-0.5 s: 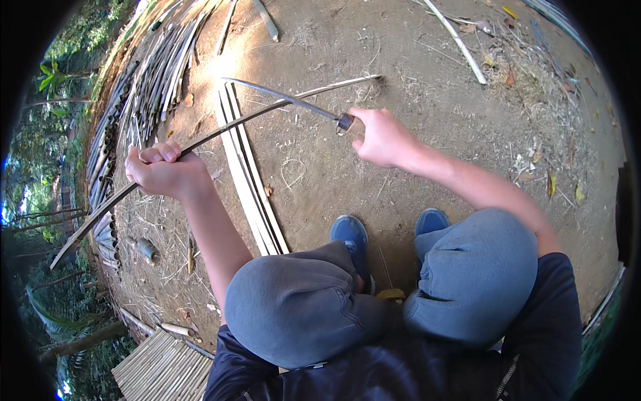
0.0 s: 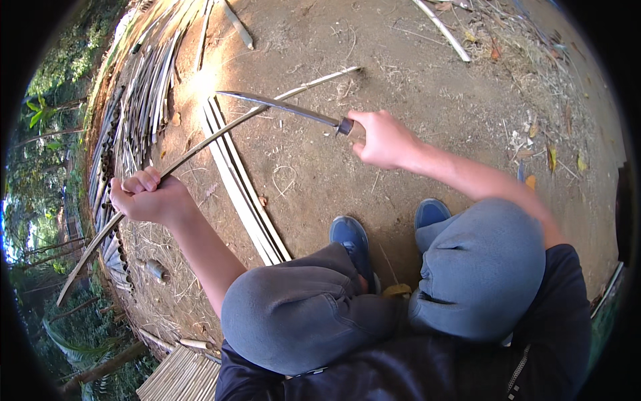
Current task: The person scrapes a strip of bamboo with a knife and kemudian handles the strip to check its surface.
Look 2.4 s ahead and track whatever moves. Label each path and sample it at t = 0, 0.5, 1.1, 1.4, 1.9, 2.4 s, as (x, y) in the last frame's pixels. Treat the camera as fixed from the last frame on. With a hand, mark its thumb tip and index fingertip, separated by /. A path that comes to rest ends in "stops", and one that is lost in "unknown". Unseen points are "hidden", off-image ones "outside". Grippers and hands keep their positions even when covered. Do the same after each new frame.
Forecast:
long thin bamboo strip: (195, 150) (199, 150) (205, 144) (211, 140) (203, 140) (184, 140)
long knife with wooden handle: (312, 115) (324, 106) (332, 106) (355, 95) (385, 89) (380, 103)
left hand: (115, 180)/(132, 194) (117, 186)/(135, 198) (116, 183)/(135, 195) (119, 182)/(137, 194) (116, 176)/(133, 190) (89, 210)/(109, 216)
right hand: (365, 145)/(357, 128) (366, 134)/(358, 119) (378, 125)/(371, 113) (389, 119)/(381, 110) (404, 111)/(404, 106) (379, 129)/(384, 129)

